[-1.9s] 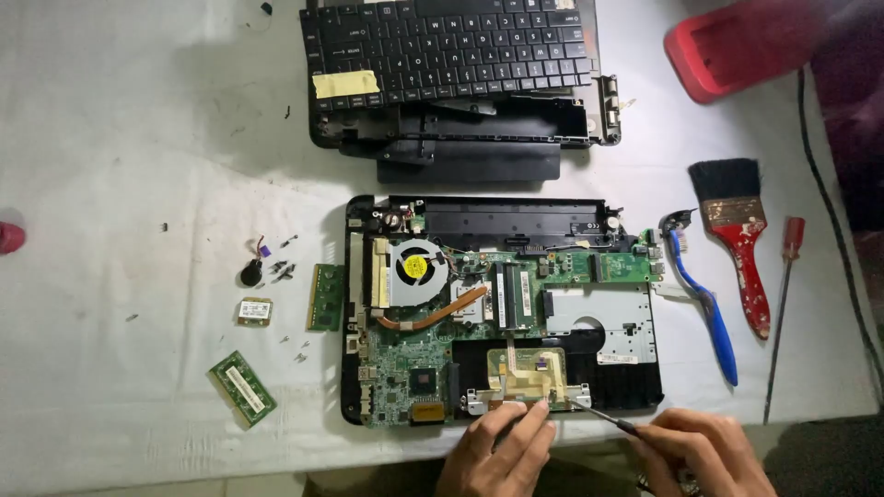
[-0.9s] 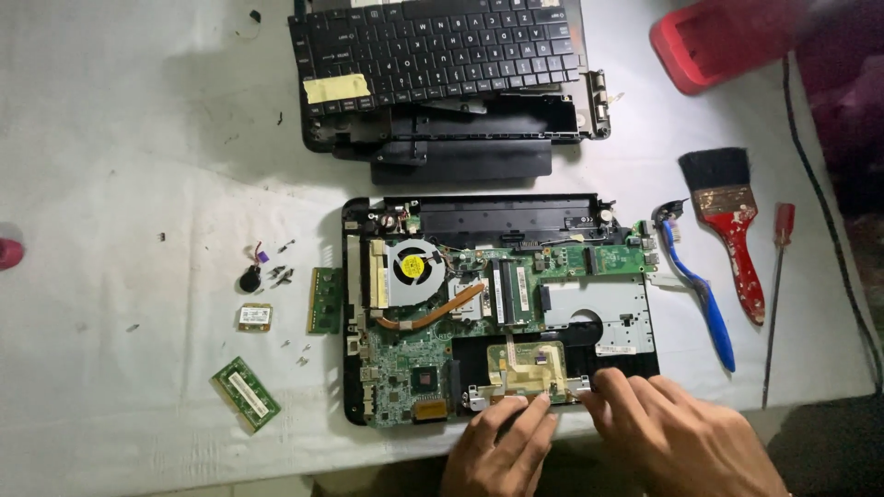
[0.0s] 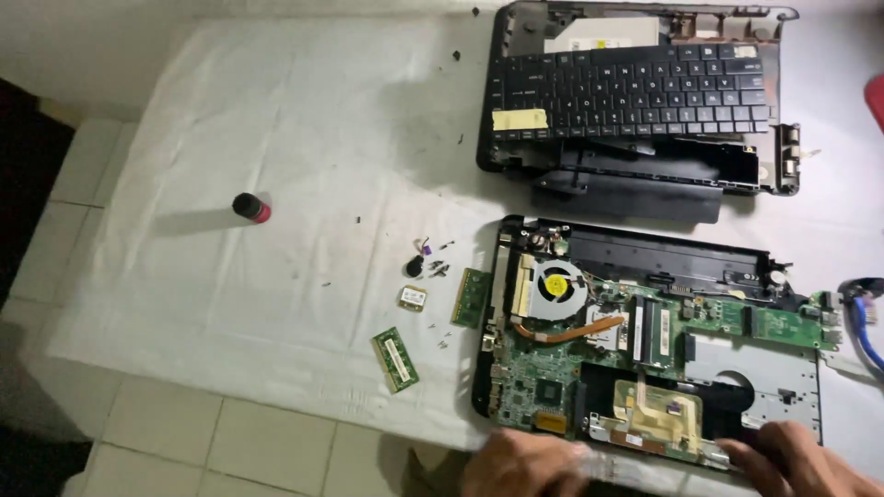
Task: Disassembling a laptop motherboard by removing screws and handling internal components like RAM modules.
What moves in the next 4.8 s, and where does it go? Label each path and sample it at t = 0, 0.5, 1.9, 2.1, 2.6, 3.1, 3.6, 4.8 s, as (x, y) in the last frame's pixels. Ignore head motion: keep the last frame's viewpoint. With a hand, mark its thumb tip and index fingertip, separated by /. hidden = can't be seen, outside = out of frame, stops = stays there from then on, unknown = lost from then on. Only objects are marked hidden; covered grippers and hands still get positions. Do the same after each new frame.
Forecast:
small screwdriver with red and black handle: (757, 450) (751, 458) outside outside outside (689, 486) hidden hidden
left hand: (592, 459)/(592, 462) (437, 345)/(431, 319) (591, 488)/(588, 481) (595, 484)/(594, 476) (617, 478)/(618, 457) (596, 464)/(609, 440) (586, 488)/(596, 455) (474, 381)/(471, 366)
right hand: (722, 449)/(763, 463) (720, 495)/(727, 426) outside outside outside/(726, 483) outside/(674, 450) (606, 476)/(634, 441) (630, 464)/(647, 434)

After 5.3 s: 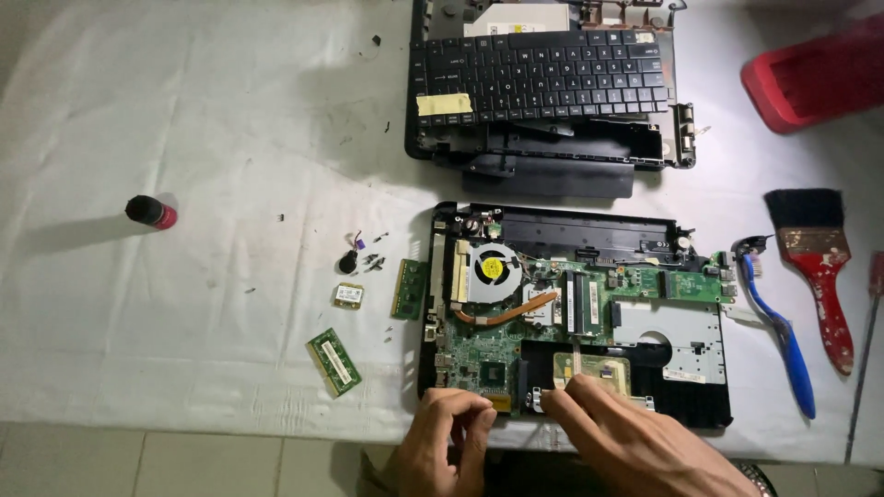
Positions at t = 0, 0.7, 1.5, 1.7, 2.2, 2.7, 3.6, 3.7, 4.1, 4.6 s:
small screwdriver with red and black handle: hidden (607, 466) (630, 463) (660, 447) (666, 444) hidden hidden hidden hidden hidden
left hand: (486, 407)/(487, 406) (518, 421)/(520, 422) (553, 440)/(554, 413) (562, 433)/(562, 414) (574, 438)/(578, 429) (574, 443)/(584, 421) (568, 472)/(571, 457) (544, 460)/(545, 448) (435, 402)/(435, 383) (392, 352)/(384, 338)
right hand: (576, 462)/(555, 431) outside/(636, 466) (639, 485)/(635, 447) (657, 468)/(670, 419) (647, 452)/(658, 416) (622, 432)/(609, 381) (606, 416)/(618, 395) (620, 436)/(603, 400) (622, 423)/(616, 403) (641, 441)/(623, 416)

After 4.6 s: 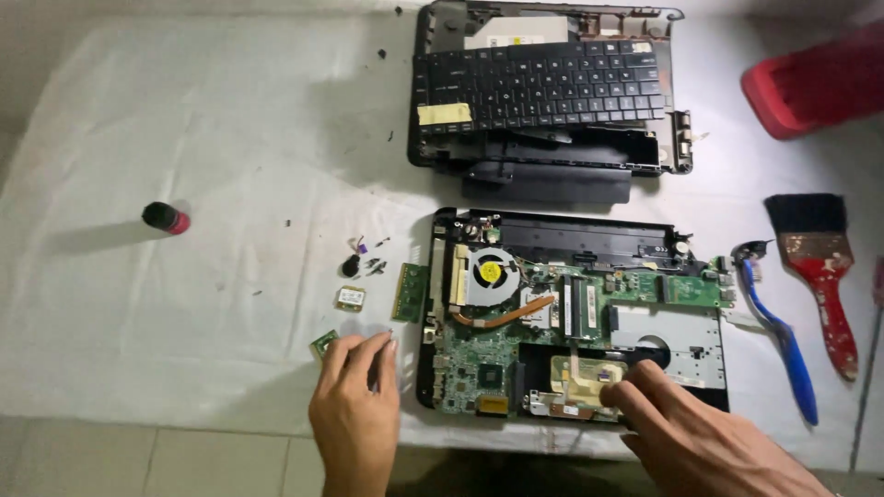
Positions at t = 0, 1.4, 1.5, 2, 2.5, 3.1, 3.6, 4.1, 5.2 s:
small screwdriver with red and black handle: hidden (629, 494) (635, 494) (619, 490) (629, 488) (658, 494) (648, 494) stops
left hand: (391, 351)/(383, 338) (545, 469)/(535, 446) (548, 472)/(543, 447) (538, 466)/(534, 451) (557, 465)/(562, 446) (591, 467)/(593, 442) (581, 467)/(571, 439) (585, 468)/(577, 445) (583, 463)/(580, 434)
right hand: (637, 444)/(620, 418) outside/(660, 488) outside/(656, 484) outside/(633, 472) outside/(651, 475) outside/(686, 481) outside/(672, 486) outside/(666, 477) outside/(659, 484)

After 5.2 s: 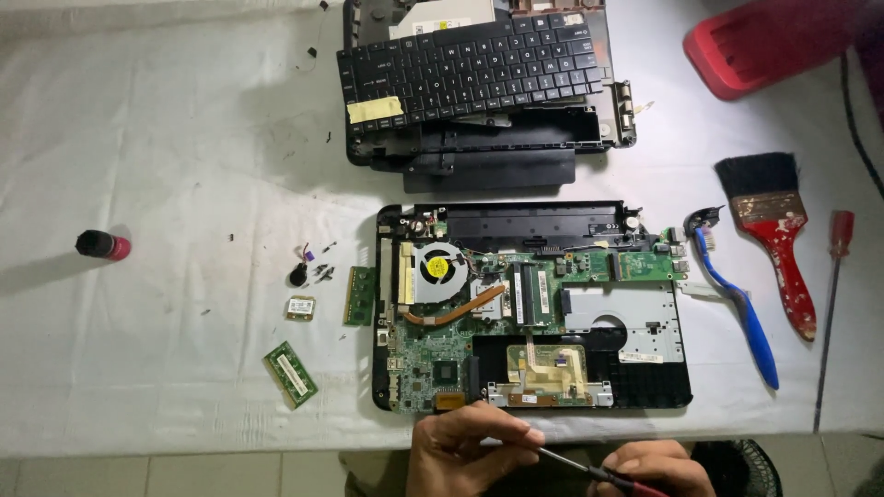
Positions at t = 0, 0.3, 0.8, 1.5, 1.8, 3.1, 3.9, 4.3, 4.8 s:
small screwdriver with red and black handle: (608, 476) (608, 476) (599, 466) (696, 437) (687, 434) (628, 393) (628, 389) (638, 391) (645, 380)
left hand: (533, 454)/(526, 426) (539, 451)/(535, 426) (543, 455)/(539, 426) (587, 433)/(588, 407) (582, 423)/(591, 399) (588, 432)/(591, 398) (587, 433)/(589, 401) (493, 436)/(485, 415) (351, 354)/(339, 339)
right hand: outside/(620, 465) outside/(619, 457) (591, 475)/(618, 453) (694, 463)/(711, 413) (675, 455)/(690, 413) (653, 417)/(627, 397) (676, 428)/(624, 389) (663, 406)/(633, 392) (634, 396)/(639, 378)

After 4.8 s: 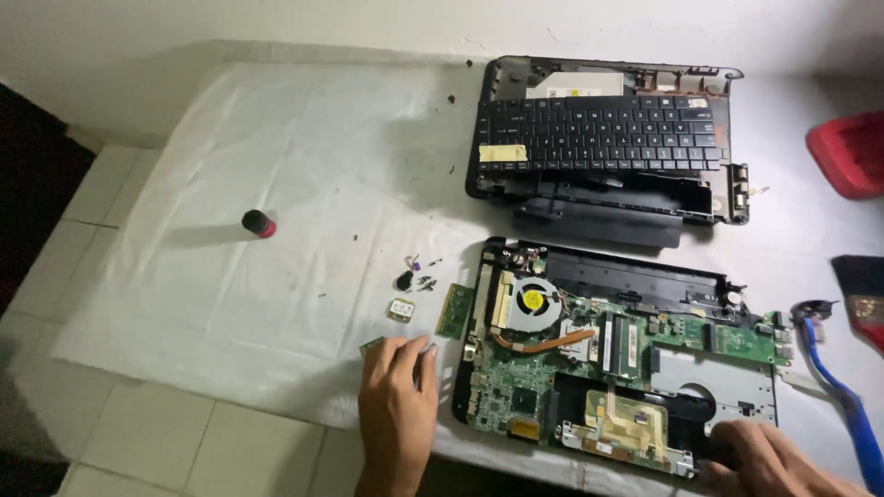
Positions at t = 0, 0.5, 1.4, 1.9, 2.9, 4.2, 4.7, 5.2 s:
small screwdriver with red and black handle: (718, 453) (718, 463) (632, 493) (652, 489) hidden hidden hidden hidden
left hand: (433, 354)/(425, 338) (435, 360)/(432, 353) (556, 448)/(559, 446) (545, 456)/(542, 425) (553, 439)/(549, 426) (454, 362)/(438, 328) (442, 340)/(453, 258) (448, 337)/(446, 262)
right hand: (704, 467)/(711, 449) outside/(704, 453) outside/(656, 487) outside/(658, 474) (572, 471)/(571, 433) (576, 452)/(557, 417) (554, 457)/(559, 432) (536, 467)/(555, 429)

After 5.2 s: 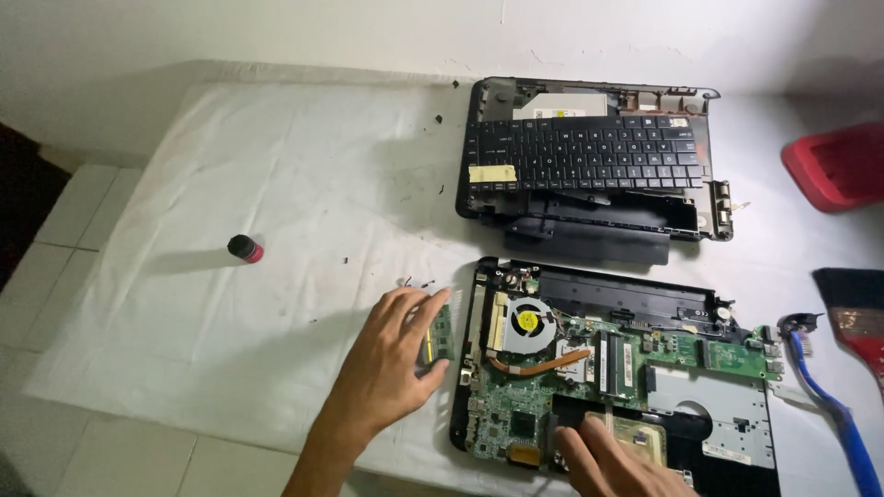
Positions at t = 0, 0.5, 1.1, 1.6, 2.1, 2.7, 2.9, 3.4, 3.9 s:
small screwdriver with red and black handle: hidden (707, 423) (698, 381) (684, 362) (678, 333) (682, 329) (677, 333) (675, 330) (665, 331)
dark green RAM module: (437, 335) (534, 412) (634, 393) (631, 390) (637, 367) stops
left hand: (447, 365)/(443, 290) (542, 454)/(520, 362) (635, 438)/(670, 338) (631, 434)/(652, 339) (606, 399)/(625, 322) stops
right hand: outside/(556, 456) (739, 495)/(707, 438) (638, 453)/(662, 361) (633, 438)/(642, 357) (643, 408)/(644, 332) (648, 406)/(647, 332) (644, 409)/(644, 335) (642, 406)/(642, 333) (635, 406)/(634, 330)

